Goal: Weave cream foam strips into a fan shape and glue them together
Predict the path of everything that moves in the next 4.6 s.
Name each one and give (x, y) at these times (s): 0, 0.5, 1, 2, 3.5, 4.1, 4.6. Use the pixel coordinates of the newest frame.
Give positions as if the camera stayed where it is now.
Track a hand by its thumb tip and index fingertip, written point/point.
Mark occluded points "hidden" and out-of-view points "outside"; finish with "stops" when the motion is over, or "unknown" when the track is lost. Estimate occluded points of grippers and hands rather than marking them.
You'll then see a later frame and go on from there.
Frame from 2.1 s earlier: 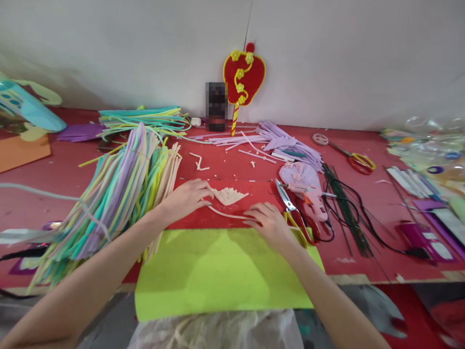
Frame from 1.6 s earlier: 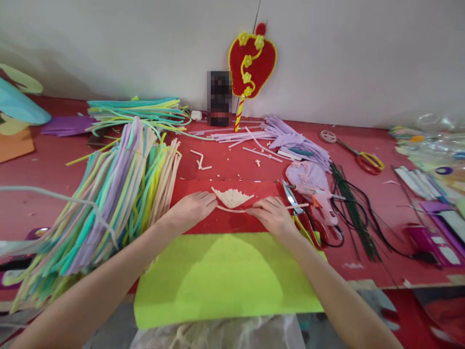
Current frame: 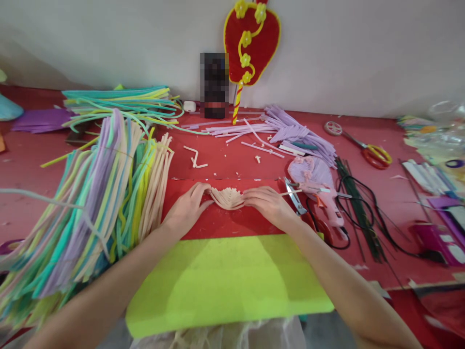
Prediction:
left hand: (211, 200)/(210, 193) (212, 199)/(217, 191) (214, 198)/(219, 189) (216, 199)/(222, 196) (217, 197)/(218, 194) stops

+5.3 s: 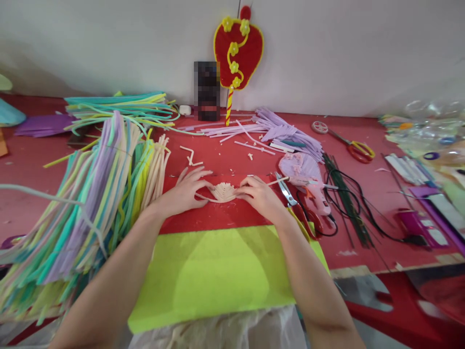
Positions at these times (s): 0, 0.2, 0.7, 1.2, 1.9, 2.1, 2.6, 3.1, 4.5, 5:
right hand: (238, 195)/(233, 195) (237, 195)/(233, 195) (237, 195)/(233, 195) (237, 195)/(233, 195) (238, 195)/(233, 193) (238, 196)/(233, 193) (238, 197)/(235, 193) (239, 198)/(236, 190) (242, 192)/(238, 184) (242, 194)/(237, 185)

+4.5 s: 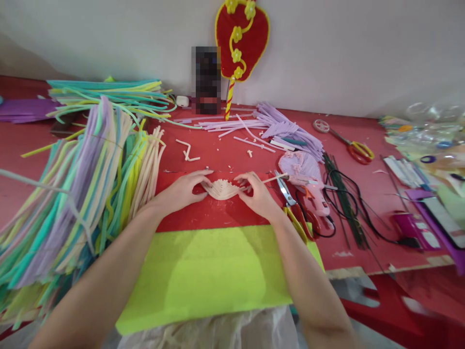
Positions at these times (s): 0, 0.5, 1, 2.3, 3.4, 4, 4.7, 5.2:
right hand: (240, 190)/(236, 181) (240, 192)/(235, 183) (240, 187)/(237, 183) (242, 194)/(237, 192) stops

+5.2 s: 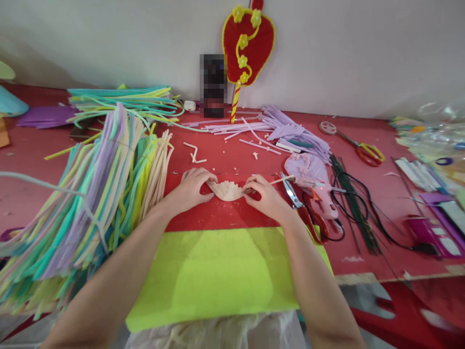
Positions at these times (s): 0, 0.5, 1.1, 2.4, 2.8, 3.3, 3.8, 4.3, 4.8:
left hand: (213, 193)/(216, 183) (214, 193)/(215, 187) (214, 193)/(214, 187) (214, 194)/(214, 187) (215, 194)/(214, 187) (214, 194)/(214, 186) (214, 194)/(214, 186) (202, 173)/(201, 177) (209, 179)/(207, 178)
right hand: (247, 195)/(243, 193) (244, 197)/(242, 193) (235, 200)/(241, 194) stops

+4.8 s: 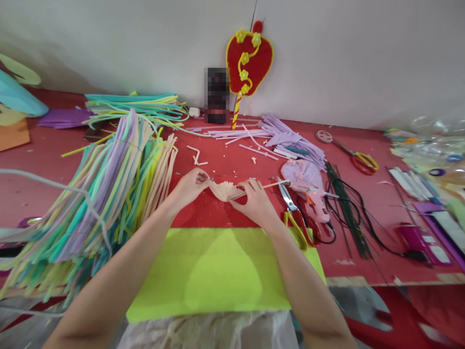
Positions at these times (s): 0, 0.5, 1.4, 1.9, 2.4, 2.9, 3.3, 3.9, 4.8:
left hand: (210, 180)/(208, 179) (211, 189)/(217, 185) (214, 190)/(218, 190) stops
right hand: (233, 200)/(236, 188) (233, 200)/(236, 189) (234, 199)/(236, 189) (239, 199)/(237, 190) (240, 194)/(237, 194) (241, 193)/(237, 192) (246, 190)/(241, 188) (245, 192)/(240, 191) (239, 195)/(236, 194)

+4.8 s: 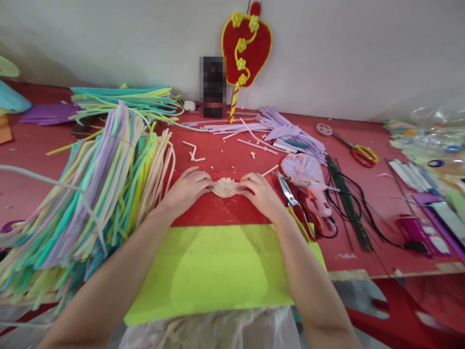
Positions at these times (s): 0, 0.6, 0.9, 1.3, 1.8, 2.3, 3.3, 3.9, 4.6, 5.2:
long cream strip: (237, 192) (261, 177) (259, 178) (259, 177) (258, 176) (240, 188) (243, 188) (247, 184) (246, 183) (253, 170)
left hand: (211, 189)/(215, 188) (216, 195)/(219, 194) (217, 195)/(219, 196) (218, 195)/(221, 196) (216, 195)/(220, 197) (208, 181)/(211, 179) (216, 195)/(214, 184) (197, 169)/(209, 166) (210, 185)/(214, 182) (212, 189)/(215, 185)
right hand: (238, 191)/(236, 190) (230, 196)/(226, 196) (228, 197)/(224, 196) (227, 197)/(222, 197) (230, 196)/(222, 199) (249, 179)/(246, 180) (255, 175)/(252, 179) (260, 172)/(261, 171) (258, 173)/(258, 166) (228, 191)/(228, 187)

